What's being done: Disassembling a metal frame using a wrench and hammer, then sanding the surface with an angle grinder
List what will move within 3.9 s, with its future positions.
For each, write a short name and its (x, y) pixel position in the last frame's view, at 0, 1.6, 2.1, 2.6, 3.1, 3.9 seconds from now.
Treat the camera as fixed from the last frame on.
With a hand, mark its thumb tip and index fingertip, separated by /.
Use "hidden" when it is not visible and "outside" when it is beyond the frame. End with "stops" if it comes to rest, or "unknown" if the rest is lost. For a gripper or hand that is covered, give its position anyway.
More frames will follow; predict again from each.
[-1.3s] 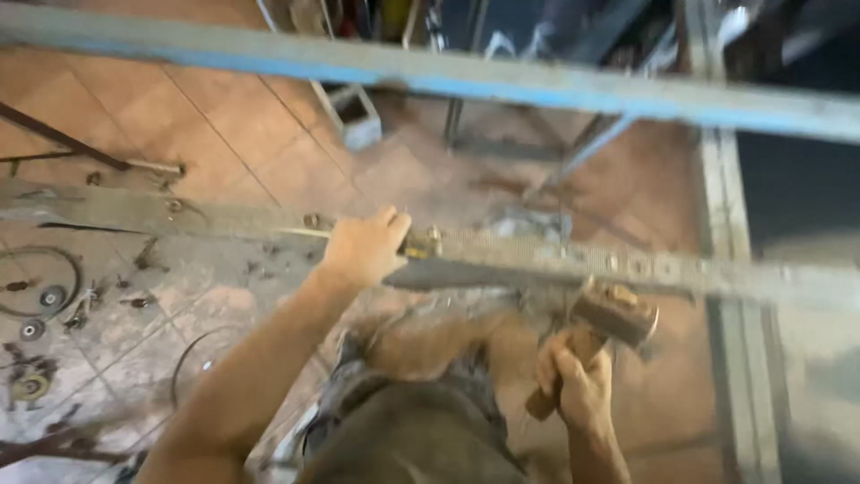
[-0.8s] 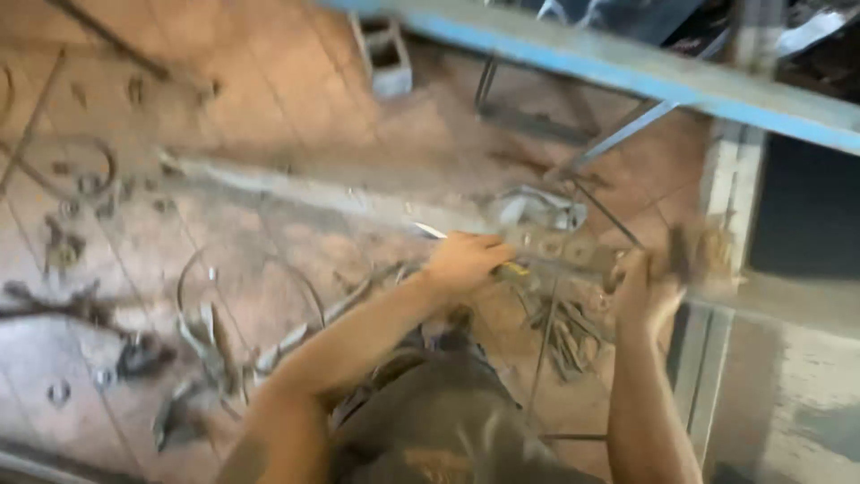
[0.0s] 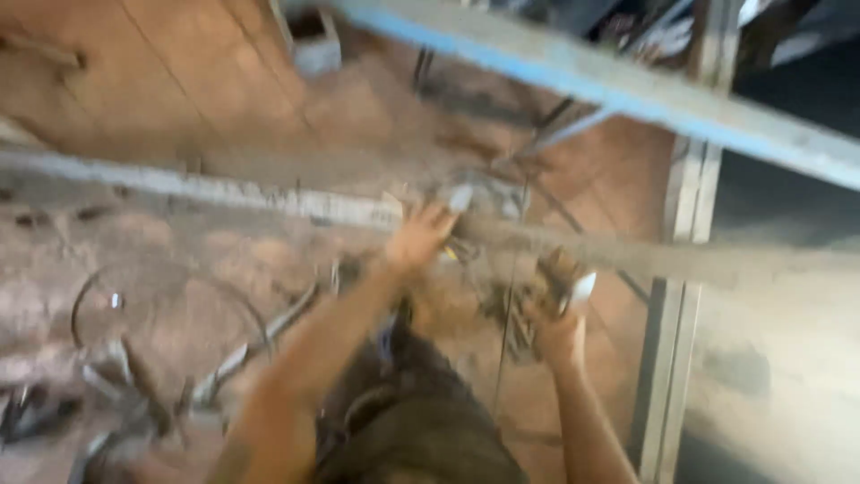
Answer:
long grey metal bar with rivets: (417, 219) (316, 210) (225, 152) (229, 175) (262, 218) (229, 168)
short sledgehammer with wooden handle: (564, 289) hidden hidden hidden (590, 304) (545, 328)
screwdriver with black and yellow handle: (441, 242) hidden hidden hidden (518, 318) (474, 317)
left hand: (443, 234)/(456, 219) (257, 204)/(285, 220) (157, 167)/(177, 178) (117, 178)/(110, 185) (454, 330)/(430, 284) (470, 360)/(483, 319)

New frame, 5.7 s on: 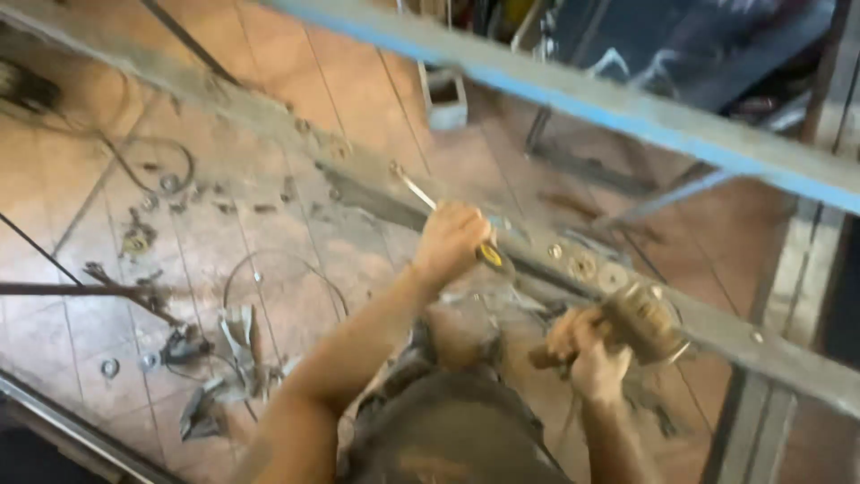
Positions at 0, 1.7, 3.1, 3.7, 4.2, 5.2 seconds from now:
long grey metal bar with rivets: (376, 181) (434, 204) (419, 202) (443, 205) stops
short sledgehammer with wooden handle: (625, 329) (707, 469) outside outside outside outside
screwdriver with black and yellow handle: (464, 230) (638, 339) (633, 340) (658, 330) (670, 321) (702, 380)
left hand: (490, 245)/(477, 255) (667, 360)/(663, 358) (644, 331)/(653, 307) (705, 356)/(680, 321) (705, 333)/(689, 327) (722, 395)/(712, 394)
right hand: (571, 328)/(585, 330) (692, 481)/outside (790, 471)/outside (789, 466)/outside outside (833, 479)/outside

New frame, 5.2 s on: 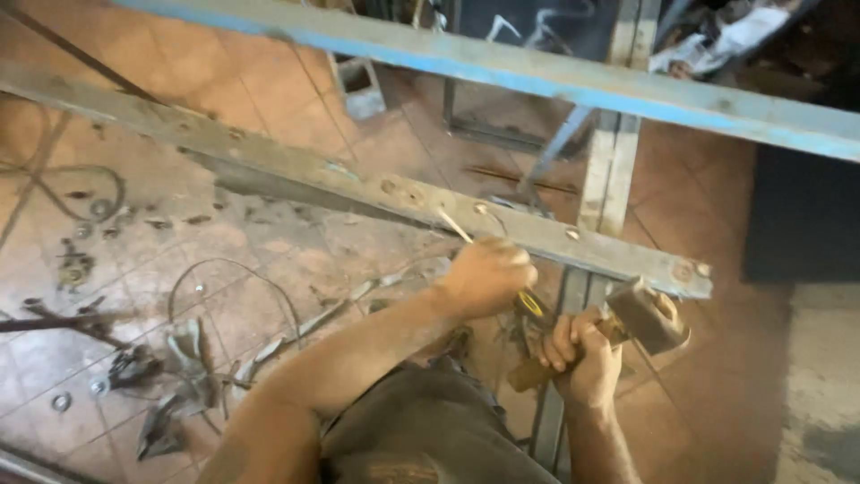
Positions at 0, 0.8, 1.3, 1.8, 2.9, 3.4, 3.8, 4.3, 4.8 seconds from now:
short sledgehammer with wooden handle: (629, 325) (663, 425) (665, 420) (696, 462) (558, 394) (431, 423) (389, 337) (383, 369) (438, 388)
screwdriver with black and yellow handle: (505, 277) (550, 285) (545, 285) (546, 287) (508, 274) (426, 261) (434, 261) (414, 255) (493, 260)
left hand: (524, 287)/(513, 287) (570, 299)/(557, 295) (564, 302)/(549, 299) (568, 294)/(550, 296) (529, 306)/(517, 278) (433, 264)/(423, 274) (433, 271)/(445, 277) (422, 257)/(415, 259) (488, 265)/(485, 274)
right hand: (579, 331)/(581, 357) (599, 391)/(606, 415) (602, 393)/(604, 416) (597, 390)/(597, 386) (524, 372)/(516, 393) (426, 373)/(423, 388) (398, 381)/(386, 388) (387, 333)/(383, 332) (428, 363)/(426, 393)

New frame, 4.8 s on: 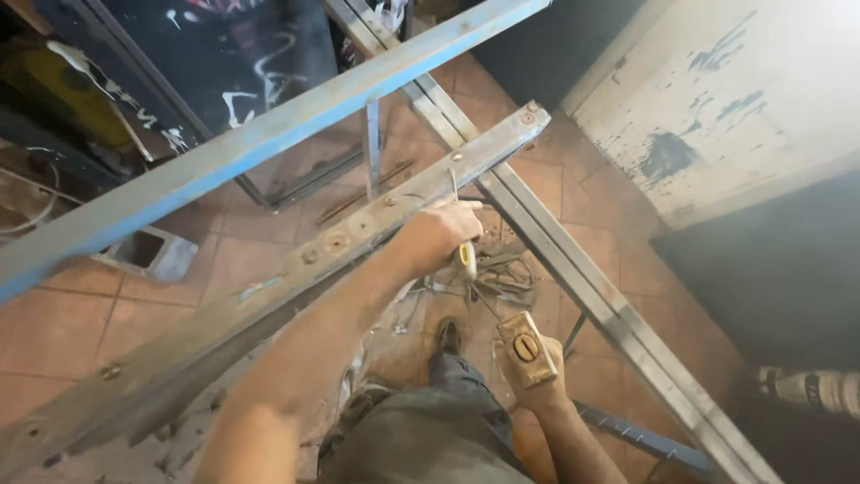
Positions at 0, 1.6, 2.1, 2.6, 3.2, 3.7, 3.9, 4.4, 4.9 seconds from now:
long grey metal bar with rivets: (208, 323) (208, 323) (208, 323) (339, 232) (390, 216) (409, 177) stops
short sledgehammer with wooden handle: (525, 351) (440, 282) (452, 297) (499, 334) (604, 289) (577, 307) (541, 295) (523, 292) (529, 232)
screwdriver with black and yellow handle: (464, 235) (442, 205) (425, 202) (434, 163) (535, 190) (524, 189) (524, 191) (524, 182) (521, 165)
left hand: (464, 242)/(470, 248) (446, 220)/(441, 225) (428, 204)/(434, 209) (456, 188)/(435, 147) (540, 196)/(550, 182) (523, 196)/(536, 189) (527, 189)/(526, 185) (521, 185)/(528, 176) (519, 178)/(534, 165)
right hand: (500, 345)/(521, 364) (422, 295)/(430, 276) (450, 293)/(445, 277) (470, 320)/(485, 340) (573, 292)/(577, 297) (555, 282)/(566, 302) (537, 269)/(550, 292) (525, 256)/(538, 281) (538, 259)/(541, 264)

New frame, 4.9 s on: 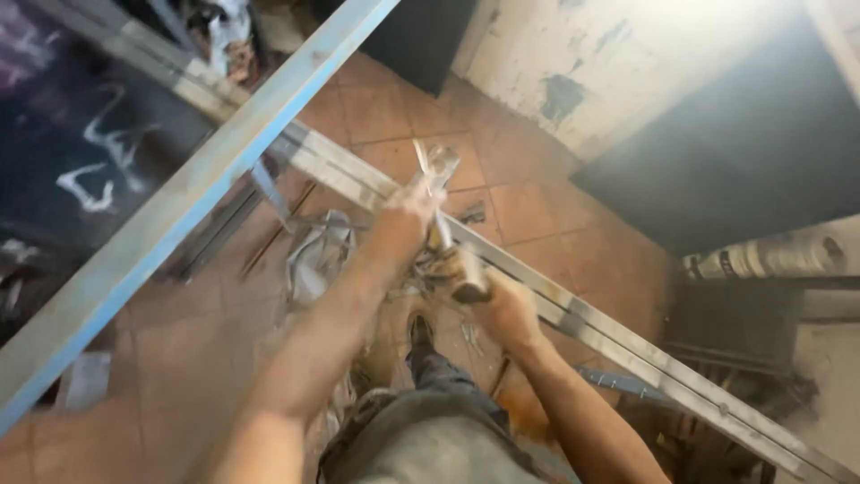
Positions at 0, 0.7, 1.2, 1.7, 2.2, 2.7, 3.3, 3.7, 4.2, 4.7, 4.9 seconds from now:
long grey metal bar with rivets: (316, 320) (316, 320) (269, 427) (268, 397) (317, 332) (324, 328) stops
short sledgehammer with wooden handle: (465, 274) (563, 296) (521, 262) (489, 259) (501, 245) (473, 316) (432, 262) (427, 295) (435, 392) (462, 380) (436, 344)
screwdriver with black and yellow handle: (434, 206) (515, 292) (495, 273) (455, 263) (394, 201) (424, 214) (427, 205) (425, 213) (427, 213) (427, 211) (424, 222)
left hand: (436, 220)/(447, 202) (538, 312)/(523, 286) (386, 272)/(350, 263) (420, 269)/(401, 242) (424, 209)/(423, 189) (421, 229)/(444, 212) (428, 224)/(437, 213) (434, 217)/(443, 214) (424, 226)/(441, 216) (427, 215)/(445, 209) (432, 217)/(443, 211)
right hand: (483, 300)/(487, 305) (523, 304)/(534, 296) (516, 294)/(512, 283) (485, 291)/(485, 279) (475, 264)/(487, 266) (465, 331)/(467, 321) (425, 279)/(436, 259) (419, 306)/(434, 312) (443, 322)/(456, 337) (425, 350)/(448, 348) (438, 319)/(450, 340)

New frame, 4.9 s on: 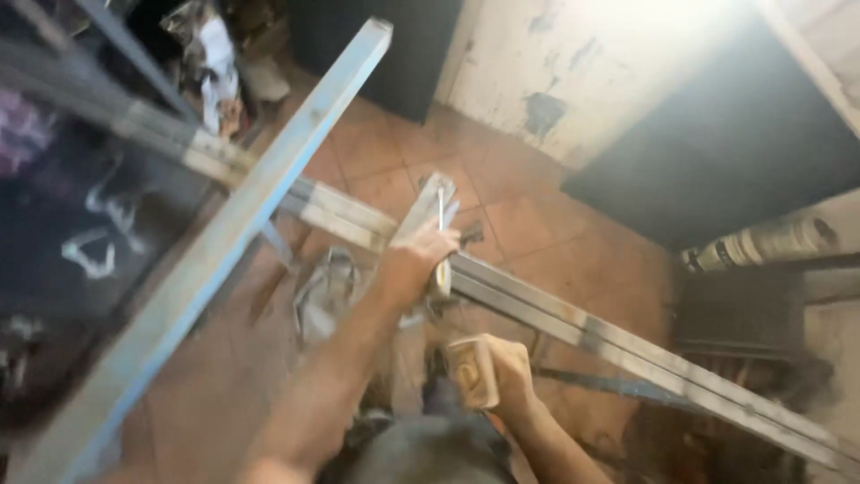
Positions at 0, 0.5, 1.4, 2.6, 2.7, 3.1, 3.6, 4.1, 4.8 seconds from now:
short sledgehammer with wooden handle: (472, 372) (465, 381) (490, 456) (407, 430) (394, 412) outside outside outside outside
screwdriver with black and yellow handle: (442, 253) (444, 249) (395, 333) (390, 330) (387, 321) (277, 382) (338, 434) stops
left hand: (449, 247)/(459, 240) (445, 252)/(460, 243) (406, 330)/(412, 329) (393, 330)/(405, 327) (391, 328)/(403, 324) (309, 391)/(319, 374) (358, 440)/(362, 436) (359, 442)/(358, 439) (348, 437)/(352, 447)
right hand: (470, 348)/(485, 367) (463, 348)/(466, 353) (474, 429)/(495, 444) (439, 409)/(446, 421) (406, 423)/(427, 432) (432, 476)/outside (446, 481)/(461, 472) outside outside

